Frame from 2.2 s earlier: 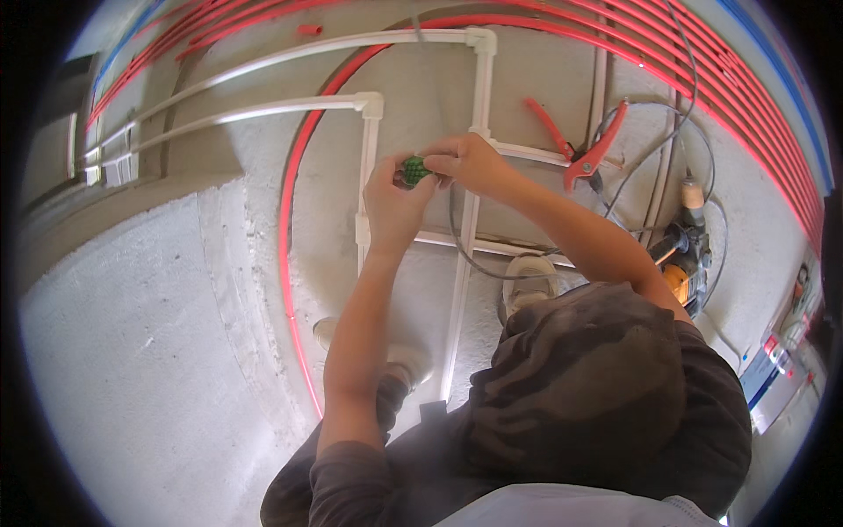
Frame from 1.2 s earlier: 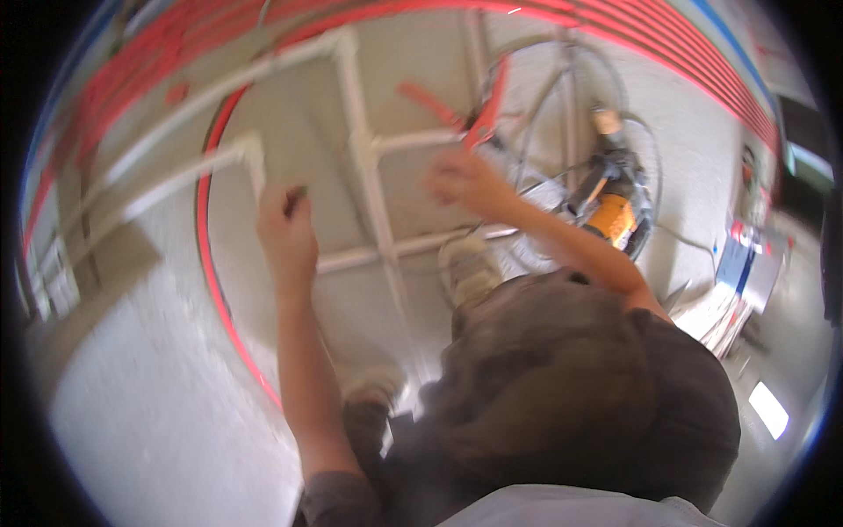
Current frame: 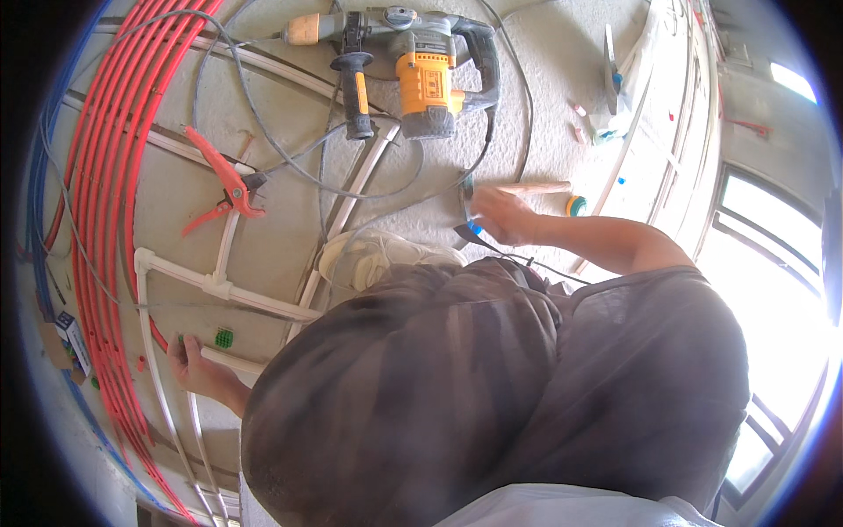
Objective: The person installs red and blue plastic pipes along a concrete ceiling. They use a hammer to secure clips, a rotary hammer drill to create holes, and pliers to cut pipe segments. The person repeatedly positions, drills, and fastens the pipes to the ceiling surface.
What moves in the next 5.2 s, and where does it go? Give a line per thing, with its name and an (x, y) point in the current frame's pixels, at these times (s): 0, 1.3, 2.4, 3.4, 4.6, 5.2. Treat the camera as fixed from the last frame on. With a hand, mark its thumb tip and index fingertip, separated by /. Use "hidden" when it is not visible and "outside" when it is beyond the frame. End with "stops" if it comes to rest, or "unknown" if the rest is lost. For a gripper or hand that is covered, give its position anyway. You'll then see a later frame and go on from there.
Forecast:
wooden-handled hammer: (507, 192) (224, 379) (223, 365) (225, 369) (228, 386) (233, 386)
left hand: (186, 339)/(179, 332) (253, 409)/(249, 410) (244, 402)/(239, 404) (245, 397)/(239, 399) (245, 405)/(245, 410) (257, 400)/(256, 404)
right hand: (477, 225)/(470, 211) (237, 377)/(228, 368) (246, 366)/(235, 355) (247, 368)/(233, 357) (250, 379)/(231, 383) (251, 376)/(230, 384)

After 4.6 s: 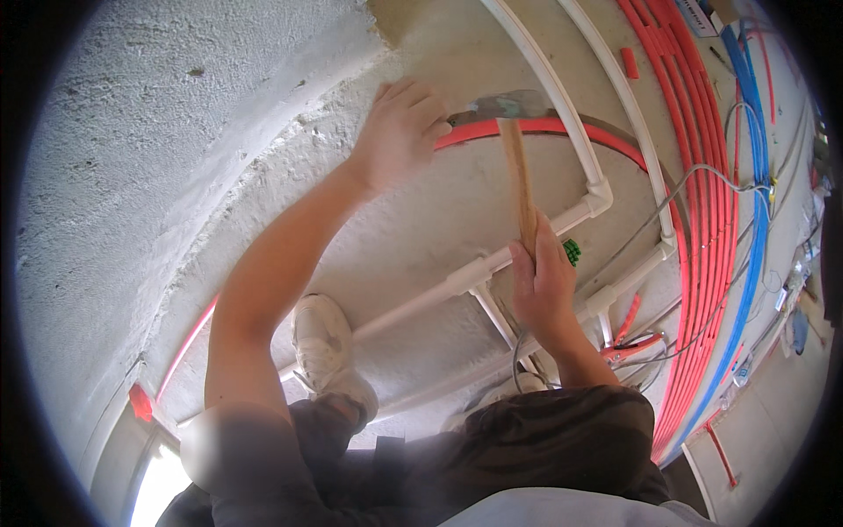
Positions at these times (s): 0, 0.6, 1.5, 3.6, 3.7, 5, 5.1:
wooden-handled hammer: (518, 174) (506, 175) (522, 294) (575, 260) (574, 250) (552, 158) (544, 149)
left hand: (437, 124)/(437, 123) (427, 151)/(426, 150) (418, 141)/(419, 131) (458, 143)/(454, 97) (461, 142)/(458, 95) (462, 140)/(436, 90) (462, 140)/(430, 81)
right hand: (512, 245)/(529, 205) (510, 242)/(527, 197) (537, 339)/(554, 312) (566, 301)/(573, 260) (565, 283)/(572, 243) (542, 222)/(542, 192) (553, 206)/(561, 183)

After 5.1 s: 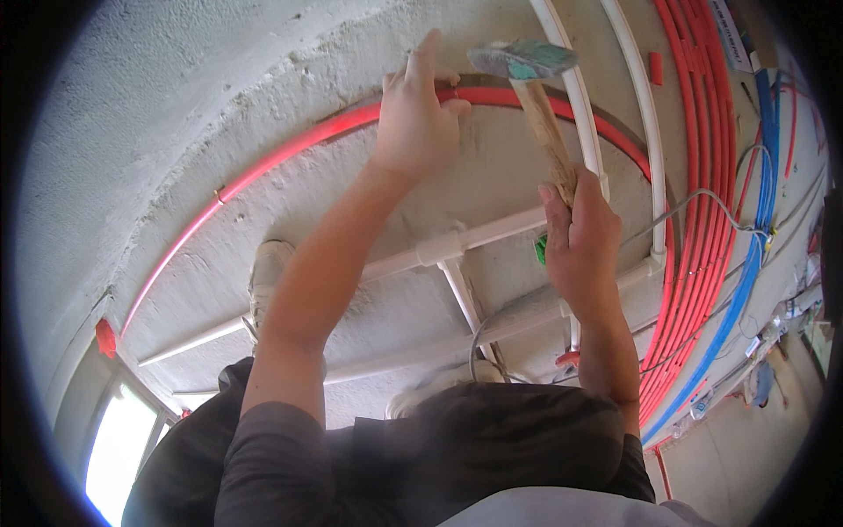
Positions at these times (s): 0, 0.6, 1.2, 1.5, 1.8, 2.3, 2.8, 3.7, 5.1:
wooden-handled hammer: (547, 129) (535, 157) (547, 137) (533, 99) (532, 151) (548, 107) (543, 135) (497, 114) (598, 261)
left hand: (460, 104)/(437, 37) (407, 107)/(402, 90) (410, 109)/(403, 99) (413, 105)/(405, 98) (414, 105)/(404, 101) (411, 103)/(400, 100) (387, 60)/(383, 28) (397, 58)/(400, 23) (431, 80)/(428, 64)
right hand: (544, 191)/(557, 169) (555, 206)/(567, 175) (541, 179)/(547, 149) (552, 171)/(564, 139) (554, 178)/(562, 150) (558, 178)/(566, 159) (538, 179)/(552, 157) (521, 172)/(538, 162) (581, 302)/(592, 288)

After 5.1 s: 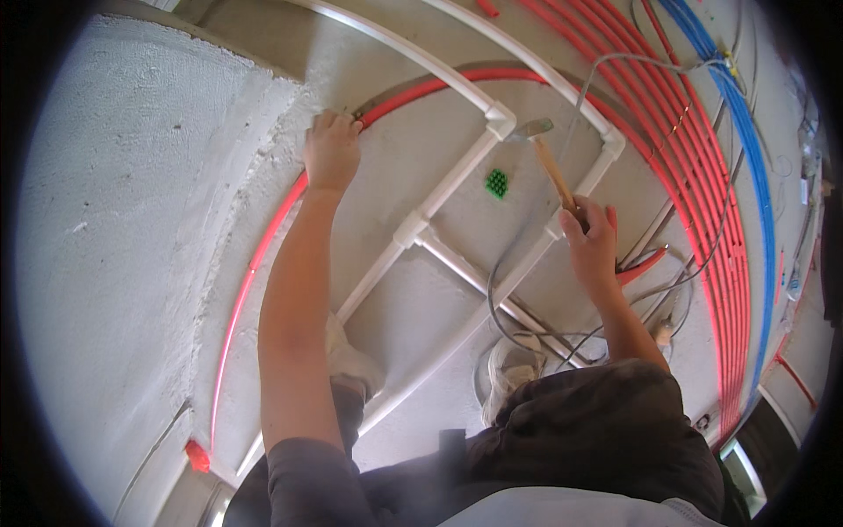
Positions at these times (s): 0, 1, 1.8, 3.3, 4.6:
wooden-handled hammer: (555, 174) (536, 258) (590, 279) hidden hidden
left hand: (353, 124)/(347, 116) (346, 146)/(351, 136) (405, 132)/(386, 91) (338, 406)/(338, 392) (234, 336)/(220, 341)
right hand: (563, 216)/(570, 201) (554, 293)/(559, 280) (574, 318)/(574, 316) (398, 126)/(378, 103) (271, 255)/(255, 250)

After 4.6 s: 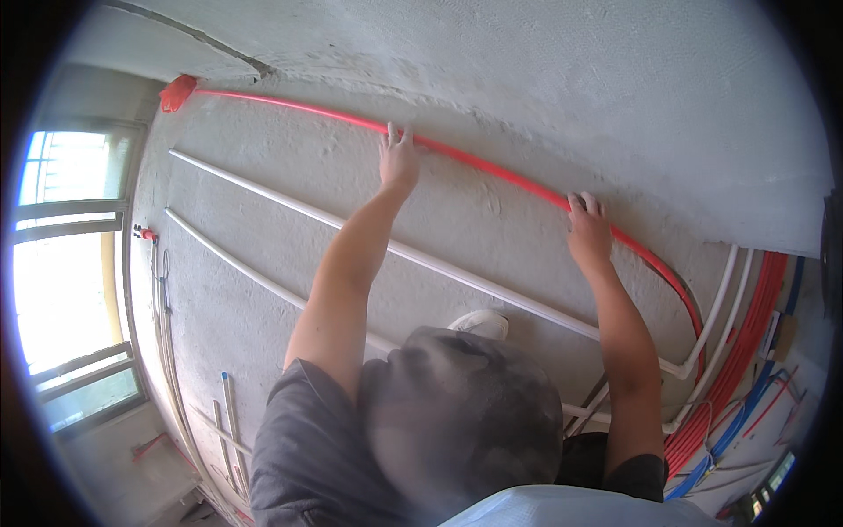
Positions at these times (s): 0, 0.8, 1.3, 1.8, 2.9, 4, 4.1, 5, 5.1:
red pipe cutter: (598, 465) (598, 465) (598, 465) (598, 465) (598, 465) (591, 468) (562, 461) (233, 225) (227, 228)
left hand: (424, 147)/(406, 125) (435, 156)/(410, 132) (428, 155)/(393, 129) (489, 264)/(502, 239) (472, 328)/(490, 319) (500, 457)/(537, 400) (453, 473)/(477, 417) (198, 249)/(201, 250) (192, 232)/(195, 235)
right hand: (573, 217)/(573, 196) (575, 215)/(573, 196) (611, 256)/(609, 224) (629, 414)/(634, 419) (602, 458)/(616, 456) (583, 512)/(584, 506) (550, 514)/(551, 505) (200, 207)/(215, 220) (208, 214)/(218, 232)

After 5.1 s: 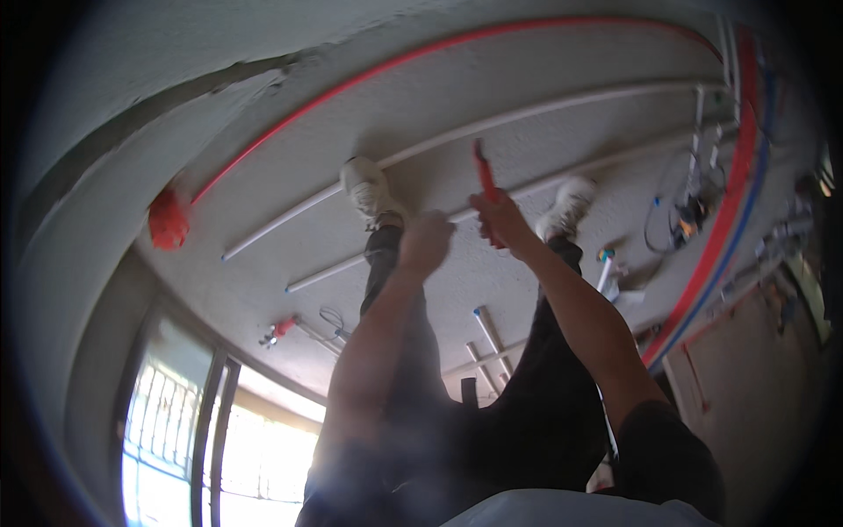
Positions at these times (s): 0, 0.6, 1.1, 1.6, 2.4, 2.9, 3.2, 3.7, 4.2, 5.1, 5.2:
red pipe cutter: (487, 188) (516, 176) stops
gray and orange rotary hammer drill: (686, 219) (686, 219) (686, 219) (694, 234) (673, 226) (540, 169) (526, 131) (491, 107) (536, 111) (522, 101) (516, 101)
left hand: (448, 233)/(444, 233) (453, 226)/(444, 226) (513, 278)/(504, 276) (545, 291)/(534, 291) (618, 197)/(621, 195) (461, 127)/(502, 117) (458, 92)/(506, 88) (468, 90)/(489, 83) (474, 85)/(509, 79) (468, 85)/(497, 82) (468, 84)/(497, 82)
right hand: (472, 196)/(478, 201) (568, 189)/(581, 197) (654, 242)/(650, 247) (679, 251)/(684, 247) (705, 291)/(715, 265) (575, 225)/(573, 203) (548, 170)/(551, 152) (506, 130)/(518, 110) (547, 139)/(553, 126) (529, 124)/(534, 108) (527, 123)/(532, 105)

